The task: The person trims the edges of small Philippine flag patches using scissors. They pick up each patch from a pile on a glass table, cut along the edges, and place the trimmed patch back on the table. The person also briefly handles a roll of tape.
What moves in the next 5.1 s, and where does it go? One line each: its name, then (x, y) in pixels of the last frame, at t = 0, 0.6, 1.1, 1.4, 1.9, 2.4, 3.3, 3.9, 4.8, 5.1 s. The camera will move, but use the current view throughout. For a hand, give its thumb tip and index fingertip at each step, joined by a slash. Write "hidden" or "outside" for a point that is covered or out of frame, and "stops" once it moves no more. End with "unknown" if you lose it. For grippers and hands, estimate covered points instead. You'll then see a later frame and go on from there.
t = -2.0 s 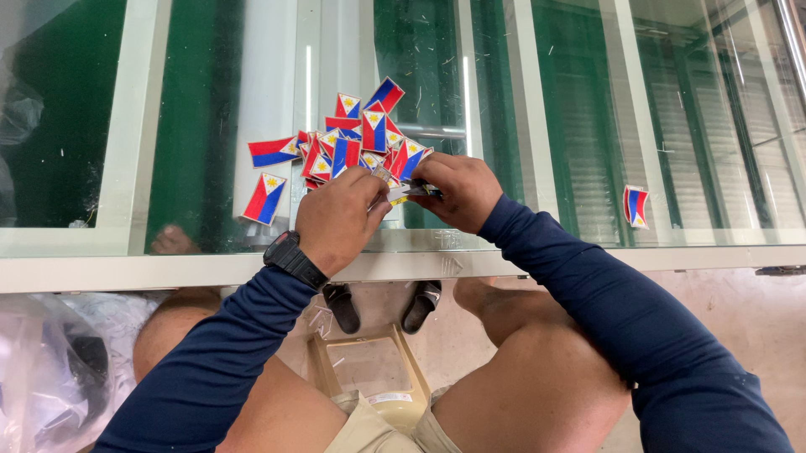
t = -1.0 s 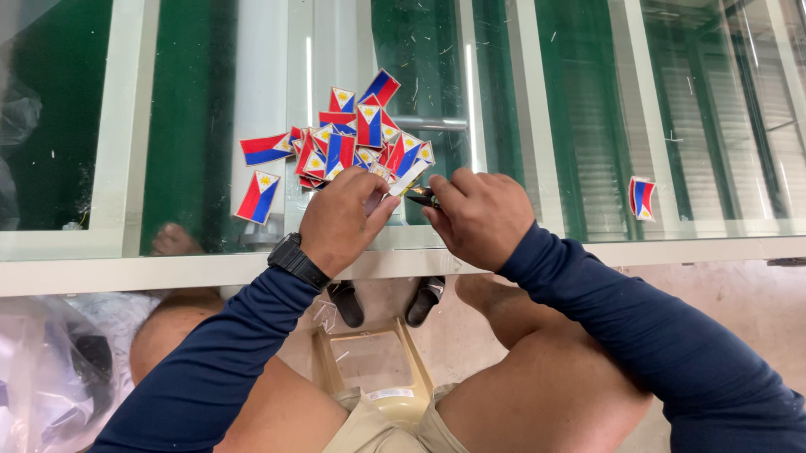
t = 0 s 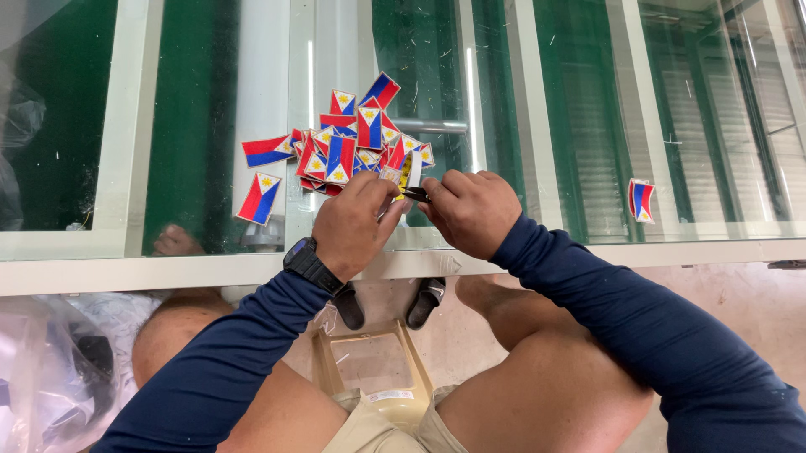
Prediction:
white tape roll with yellow core: (411, 174) (409, 169) (410, 196) (413, 199) (410, 204) (416, 202) (419, 175) (389, 198) (387, 211) (390, 213)
small blue thread snips: (417, 194) (423, 190) (444, 179) (447, 178) (441, 184) (445, 187) (448, 176) (449, 229) (424, 226) (414, 228)
Philippine flag patch: hidden hidden (375, 174) (368, 217) hidden hidden hidden hidden (354, 228) (354, 228)
left hand: (406, 205)/(394, 193) (414, 217)/(395, 198) (400, 216)/(384, 186) (375, 236)/(386, 190) (403, 230)/(401, 198) (403, 208)/(399, 198) (400, 192)/(407, 157) (389, 250)/(400, 220) (397, 257)/(404, 225) (402, 256)/(412, 229)
right hand: (423, 209)/(427, 185) (420, 204)/(420, 180) (429, 195)/(426, 173) (434, 198)/(431, 176) (431, 202)/(428, 183) (431, 202)/(427, 174) (436, 192)/(435, 170) (449, 243)/(442, 200) (432, 245)/(414, 202) (429, 246)/(414, 205)

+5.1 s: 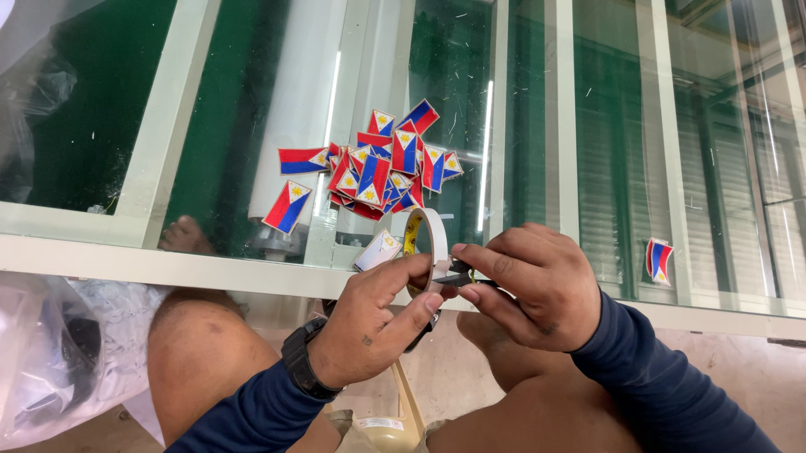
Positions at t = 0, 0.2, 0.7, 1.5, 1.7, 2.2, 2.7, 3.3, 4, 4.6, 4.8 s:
white tape roll with yellow core: (426, 249) (427, 249) (428, 250) (420, 241) (415, 239) (453, 212) stops
small blue thread snips: (463, 276) (461, 278) (464, 276) (467, 269) (462, 262) (516, 192) (517, 218) stops
left hand: (437, 298)/(449, 269) (436, 297)/(450, 268) (437, 297)/(452, 268) (435, 287)/(445, 264) (430, 279)/(438, 253) (453, 248)/(461, 231) (373, 162)/(374, 149) (375, 159)/(374, 149) (375, 157)/(374, 152) (386, 148)/(380, 149) (396, 161)/(397, 162)
right hand: (466, 291)/(459, 249) (468, 291)/(458, 251) (473, 286)/(462, 257) (466, 276)/(461, 263) (460, 267)/(455, 257) (525, 189)/(502, 185) (493, 219)/(497, 204) (460, 213)/(467, 175) (424, 194)/(429, 168) (424, 178)/(418, 159) (418, 169)/(405, 152)

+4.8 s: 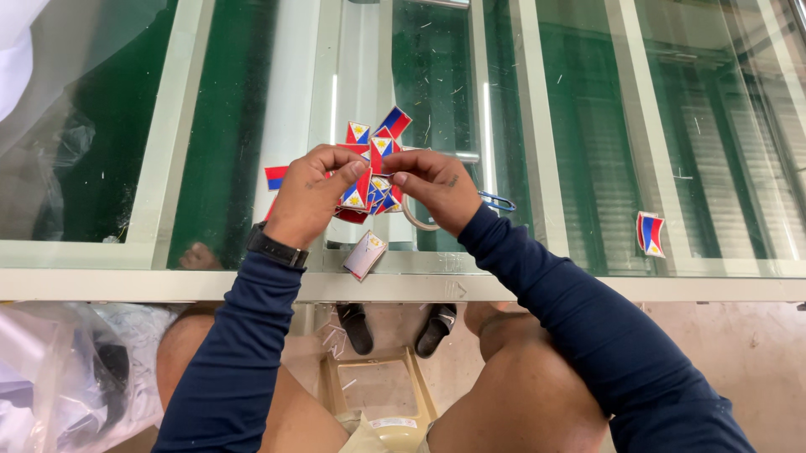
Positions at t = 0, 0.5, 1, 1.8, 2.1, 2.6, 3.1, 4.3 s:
Philippine flag patch: (365, 255) (365, 255) (365, 255) (365, 255) (365, 252) (406, 214) (399, 212) (400, 210)
left hand: (364, 161)/(367, 163) (372, 170)/(379, 174) (365, 170)/(374, 175) (310, 290)/(291, 287) (359, 259)/(348, 248) (388, 241)/(398, 227) stops
right hand: (381, 165)/(369, 152) (378, 166)/(376, 168) (374, 177)/(375, 177) (422, 203)/(414, 198) (436, 226)/(430, 224) (428, 236)/(419, 231) (417, 240)/(406, 232) (420, 240)/(406, 233)

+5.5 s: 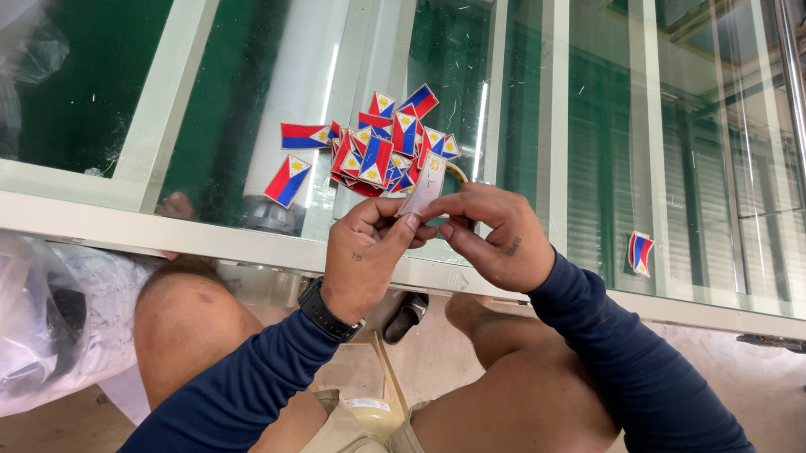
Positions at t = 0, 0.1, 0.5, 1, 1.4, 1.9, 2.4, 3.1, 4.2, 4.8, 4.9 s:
Philippine flag patch: (426, 186) (423, 186) (424, 184) (438, 183) (431, 180) (422, 181) (423, 186) (421, 182) (419, 175) (450, 197) (458, 204)
left hand: (411, 218)/(418, 210) (406, 215)/(414, 208) (405, 208)/(411, 204) (415, 213)/(414, 197) (408, 211)/(408, 203) (410, 205)/(410, 205) (419, 216)/(415, 211) (419, 208)/(413, 212) (424, 211)/(411, 216) (442, 226)/(436, 225) (451, 233)/(444, 229)
right hand: (448, 229)/(430, 213) (447, 231)/(427, 213) (461, 206)/(456, 175) (424, 204)/(421, 199) (458, 193)/(431, 199) (435, 208)/(432, 206) (426, 218)/(434, 215) (432, 205)/(442, 201) (437, 200)/(437, 199) (449, 216)/(451, 215) (460, 219)/(459, 222)

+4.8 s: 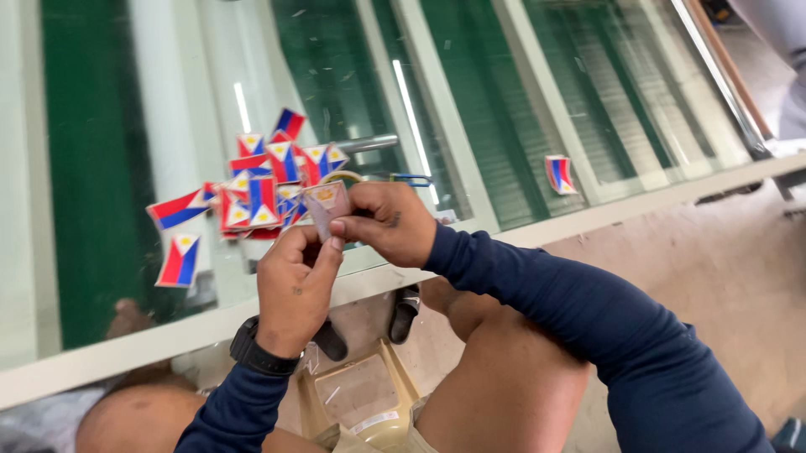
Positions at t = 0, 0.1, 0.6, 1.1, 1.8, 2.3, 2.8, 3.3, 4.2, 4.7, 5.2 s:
small blue thread snips: (405, 180) (405, 180) (405, 180) (405, 180) (405, 180) (405, 180) (405, 180) (405, 180) (464, 151) (402, 166) (407, 137)
Philippine flag patch: (329, 209) (341, 211) (390, 221) (403, 220) (406, 223) (455, 178) (560, 169) stops
left hand: (336, 239)/(333, 240) (350, 240)/(345, 238) (402, 222)/(398, 220) (406, 219)/(408, 219) (408, 214)/(409, 220) (450, 204)/(438, 175) (267, 132)/(260, 113) (283, 188)/(284, 164) (384, 141)/(372, 140) (330, 158)/(324, 140) outside
right hand: (338, 226)/(343, 224) (352, 224)/(356, 226) (408, 231)/(404, 232) (424, 229)/(418, 227) (426, 235)/(425, 232) (477, 190)/(474, 180) (544, 169)/(563, 158) (455, 160)/(462, 142) (466, 164)/(477, 150) (397, 179)/(401, 165) (385, 153)/(393, 152)

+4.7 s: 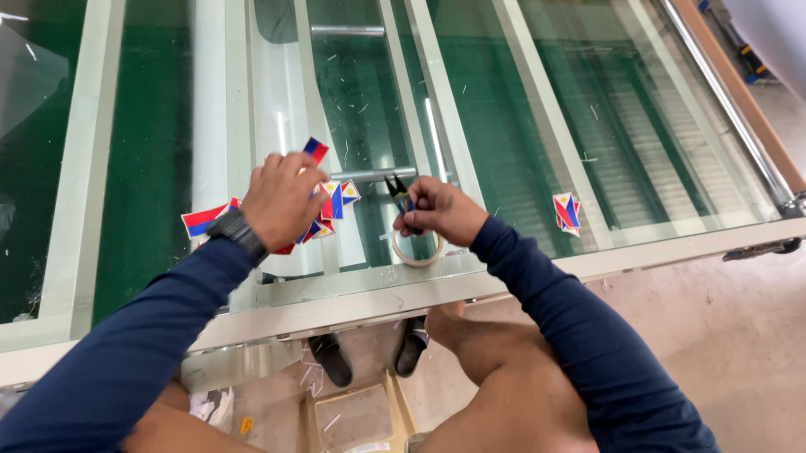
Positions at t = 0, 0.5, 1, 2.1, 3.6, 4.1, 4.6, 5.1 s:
small blue thread snips: (403, 200) (419, 173) (381, 186) (358, 190) (331, 203) (334, 201) (338, 200) (345, 194)
Philippine flag patch: (202, 269) (202, 269) (204, 256) (315, 229) (319, 238) (322, 236) (323, 234) (310, 226)
left hand: (337, 189)/(333, 172) outside (223, 262)/(173, 247) (275, 236)/(276, 210) (289, 236)/(298, 206) (293, 234)/(301, 204) (294, 234)/(302, 203) (282, 225)/(285, 196)
right hand: (398, 212)/(403, 199) (392, 187)/(401, 186) (338, 193)/(361, 200) (322, 198)/(326, 206) (315, 207)/(306, 173) (316, 207)/(308, 174) (322, 201)/(314, 179) (315, 200)/(315, 167)

